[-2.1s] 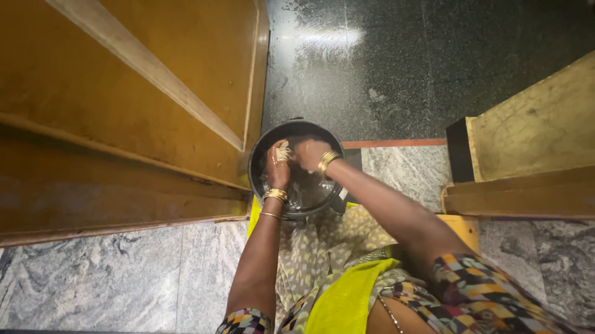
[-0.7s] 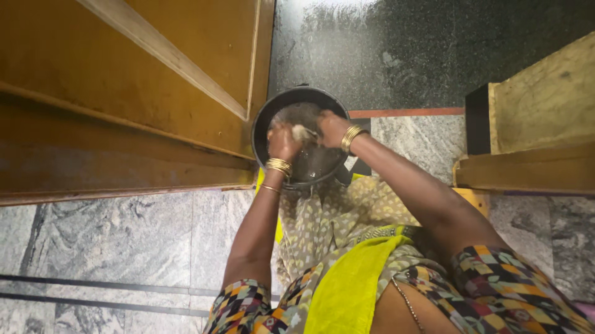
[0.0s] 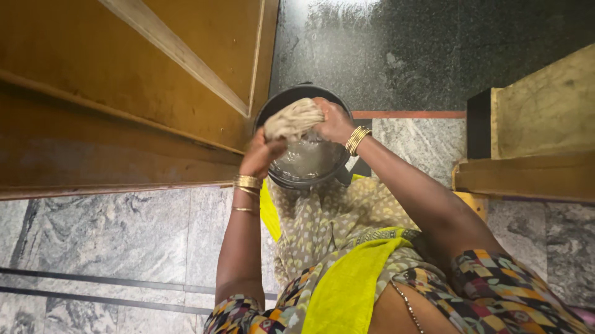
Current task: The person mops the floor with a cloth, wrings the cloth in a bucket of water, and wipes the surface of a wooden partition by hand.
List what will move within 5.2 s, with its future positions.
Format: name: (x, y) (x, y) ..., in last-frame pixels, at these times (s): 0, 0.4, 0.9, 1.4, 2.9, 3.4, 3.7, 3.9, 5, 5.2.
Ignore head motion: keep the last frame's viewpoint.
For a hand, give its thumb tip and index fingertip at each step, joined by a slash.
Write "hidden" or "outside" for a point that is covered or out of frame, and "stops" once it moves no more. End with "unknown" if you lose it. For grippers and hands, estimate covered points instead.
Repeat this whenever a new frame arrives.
beige cleaning cloth: (293, 120) (296, 119) (298, 121) (301, 122) (310, 144) (311, 138) (309, 119) (308, 126) (401, 74) (518, 18)
left hand: (281, 137)/(276, 120) (307, 142)/(308, 118) (301, 127)/(311, 125) (302, 127)/(318, 125) (314, 138)/(319, 141) (319, 143)/(309, 129) (300, 130)/(300, 125) (292, 124)/(298, 122) (372, 34)/(379, 18) (476, 9)/outside
right hand: (310, 128)/(304, 106) (305, 116)/(293, 101) (308, 99)/(301, 102) (290, 102)/(281, 104) (302, 123)/(294, 108) (299, 115)/(318, 98) (310, 116)/(311, 94) (311, 115)/(310, 95) (427, 54)/(429, 37) outside

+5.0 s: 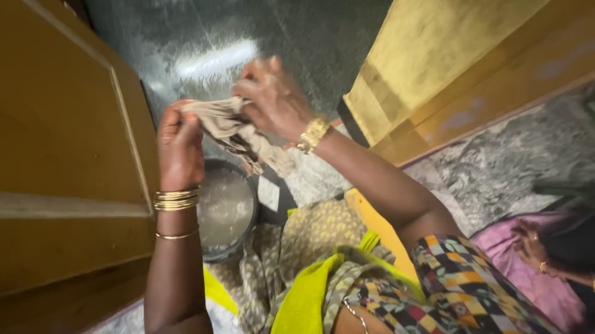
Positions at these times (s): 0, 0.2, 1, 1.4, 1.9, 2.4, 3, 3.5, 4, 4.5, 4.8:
beige cleaning cloth: (237, 132) (280, 71) outside outside outside outside (408, 31) outside (407, 91) (377, 122) (369, 124)
left hand: (195, 115)/(194, 102) (253, 73)/(257, 64) outside (520, 10)/outside outside outside (447, 90)/(425, 36) outside (396, 118)/(400, 103) (375, 138)/(379, 127) (359, 138)/(364, 131)
right hand: (247, 111)/(240, 99) (318, 47)/(314, 34) unknown

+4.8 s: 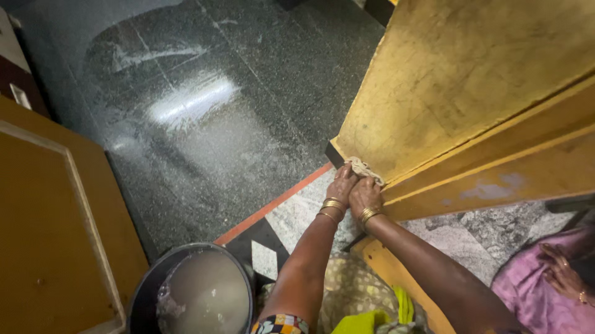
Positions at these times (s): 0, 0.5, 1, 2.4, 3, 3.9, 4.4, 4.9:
beige cleaning cloth: (363, 170) (328, 139) (334, 150) (389, 93) (479, 12) (368, 3) (353, 88) (335, 142)
left hand: (354, 186)/(358, 177) (329, 154)/(329, 147) (336, 162)/(331, 154) (419, 104)/(430, 80) (466, 100)/(481, 63) (429, 8)/(447, 9) (361, 115)/(367, 112) (357, 157)/(357, 153)
right hand: (356, 194)/(358, 188) (330, 174)/(330, 141) (335, 190)/(347, 166) (413, 130)/(416, 95) (406, 126)/(454, 42) unknown

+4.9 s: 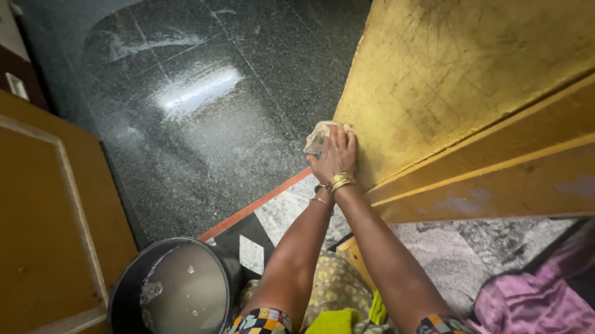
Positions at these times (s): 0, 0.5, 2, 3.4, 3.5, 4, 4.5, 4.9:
beige cleaning cloth: (324, 137) (337, 170) (354, 173) (305, 173) (311, 170) (303, 182) (306, 184) (300, 185)
left hand: (348, 154)/(349, 149) (349, 189)/(350, 180) (362, 194)/(362, 186) (298, 189)/(294, 171) (299, 187)/(297, 175) (272, 195)/(255, 172) (275, 205)/(250, 172) (276, 204)/(253, 167)
right hand: (309, 157)/(329, 130) (337, 172)/(342, 170) (348, 186)/(351, 184) (323, 169)/(328, 163) (332, 165)/(336, 161) (311, 154)/(316, 135) (332, 189)/(343, 172) (319, 163)/(321, 143)

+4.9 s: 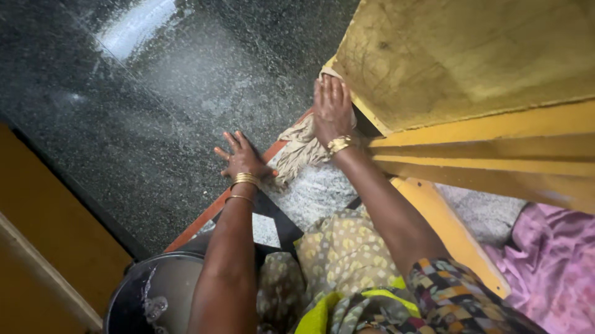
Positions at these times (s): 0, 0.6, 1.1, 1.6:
right hand: (323, 109)/(322, 80) (319, 114)/(326, 93) (361, 147)/(369, 136) (319, 108)/(322, 87)

